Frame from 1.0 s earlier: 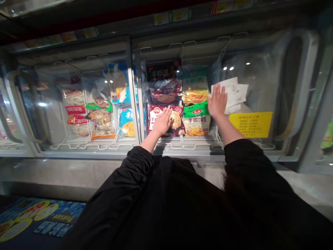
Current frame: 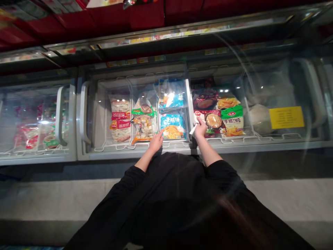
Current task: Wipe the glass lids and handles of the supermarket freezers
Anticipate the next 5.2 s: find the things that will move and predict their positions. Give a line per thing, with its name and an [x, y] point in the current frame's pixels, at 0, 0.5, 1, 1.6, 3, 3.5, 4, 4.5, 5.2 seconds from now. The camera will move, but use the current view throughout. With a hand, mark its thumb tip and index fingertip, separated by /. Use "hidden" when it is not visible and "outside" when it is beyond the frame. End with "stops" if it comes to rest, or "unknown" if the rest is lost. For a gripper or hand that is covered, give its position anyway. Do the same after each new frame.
white paper towel: [195, 128] [179, 117] [187, 121] [190, 122] [134, 101] [167, 105] [137, 120] [152, 133] [183, 137]
left hand: [162, 137]/[166, 128] [175, 125]/[178, 116] [185, 124]/[190, 117] [191, 127]/[194, 121] [140, 107]/[133, 101] [165, 110]/[165, 102] [140, 126]/[134, 120] [151, 139]/[150, 131] [178, 145]/[180, 136]
right hand: [198, 121]/[197, 114] [188, 132]/[188, 124] [193, 120]/[193, 111] [197, 117]/[198, 110] [171, 116]/[172, 109] [181, 120]/[180, 111] [170, 128]/[168, 119] [176, 137]/[174, 128] [193, 146]/[192, 136]

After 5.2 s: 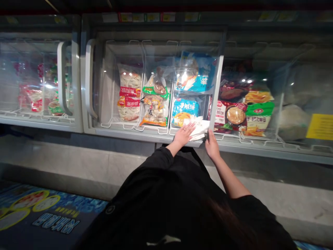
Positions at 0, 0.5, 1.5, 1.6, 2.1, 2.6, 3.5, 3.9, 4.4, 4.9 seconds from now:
white paper towel: [198, 129] [194, 129] [115, 113] [115, 105] [109, 65] [125, 105] [119, 63] [151, 87] [102, 77] [167, 68]
left hand: [191, 136]/[194, 127] [191, 138]/[197, 129] [116, 120]/[116, 111] [115, 111]/[113, 102] [110, 73]/[106, 65] [124, 113]/[126, 103] [129, 64]/[125, 54] [154, 92]/[160, 85] [106, 73]/[102, 66] [174, 70]/[175, 60]
right hand: [207, 140]/[207, 130] [197, 141]/[197, 128] [130, 122]/[125, 114] [134, 118]/[130, 108] [141, 106]/[140, 95] [141, 106]/[139, 96] [143, 94]/[139, 85] [153, 94]/[152, 87] [146, 96]/[146, 85] [171, 94]/[174, 84]

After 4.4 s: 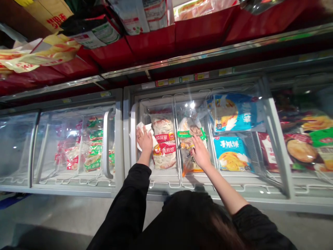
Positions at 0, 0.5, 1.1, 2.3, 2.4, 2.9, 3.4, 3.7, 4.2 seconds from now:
white paper towel: [145, 135] [211, 117] [232, 145] [274, 133] [278, 147] [235, 176] [163, 180] [149, 181] [204, 181]
left hand: [149, 131]/[144, 125] [220, 119]/[218, 108] [241, 157]/[248, 149] [290, 141]/[292, 129] [288, 158]/[294, 147] [245, 195]/[246, 191] [173, 187]/[174, 176] [156, 183]/[153, 172] [214, 185]/[210, 172]
right hand: [194, 149]/[191, 137] [225, 144]/[226, 133] [248, 153]/[252, 142] [293, 165]/[304, 155] [297, 168]/[306, 158] [251, 191]/[250, 178] [177, 192]/[172, 180] [190, 200]/[185, 187] [256, 203]/[251, 187]

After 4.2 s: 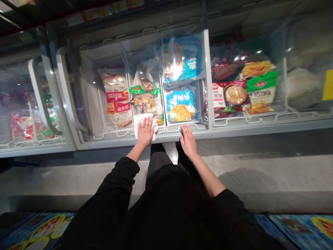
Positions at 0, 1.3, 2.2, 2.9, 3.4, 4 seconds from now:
white paper towel: [145, 127] [108, 133] [75, 123] [65, 90] [63, 51] [71, 98]
left hand: [154, 129]/[153, 120] [115, 136]/[113, 126] [75, 126]/[67, 116] [72, 95]/[66, 82] [69, 60]/[66, 48] [77, 105]/[71, 93]
right hand: [183, 137]/[182, 126] [131, 135]/[130, 126] [113, 132]/[113, 123] [83, 115]/[84, 106] [96, 99]/[95, 87] [94, 103]/[96, 93]

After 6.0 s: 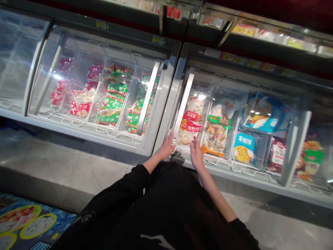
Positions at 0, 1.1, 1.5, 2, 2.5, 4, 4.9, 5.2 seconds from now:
white paper towel: [171, 141] [175, 127] [185, 102] [192, 80] [176, 130] [196, 121] [209, 98] [206, 114]
left hand: [175, 144]/[173, 132] [178, 125]/[174, 119] [184, 107]/[184, 94] [187, 86]/[192, 74] [179, 135]/[185, 125] [182, 114]/[185, 102] stops
right hand: [191, 143]/[193, 136] [193, 147]/[193, 140] [198, 142]/[199, 134] [200, 141]/[200, 134] [196, 140]/[194, 133] [188, 128]/[188, 119] [199, 104]/[201, 96] [198, 119]/[203, 110]

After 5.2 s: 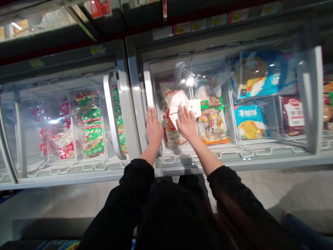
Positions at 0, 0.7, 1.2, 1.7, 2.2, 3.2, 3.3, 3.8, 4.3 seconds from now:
white paper towel: [184, 108] [174, 118] [234, 105] [177, 99] [181, 131] [112, 103] [108, 94] [121, 150] [108, 119]
left hand: [156, 122]/[153, 107] [156, 121]/[153, 108] [156, 122]/[152, 108] [156, 121]/[153, 108] [157, 122]/[154, 109] [106, 142]/[103, 132] stops
right hand: [178, 119]/[179, 106] [170, 130]/[169, 118] [219, 113]/[228, 102] [173, 112]/[172, 100] [174, 138]/[173, 130] [116, 113]/[107, 97] [115, 108]/[106, 91] [124, 160]/[115, 155] [114, 126]/[104, 114]

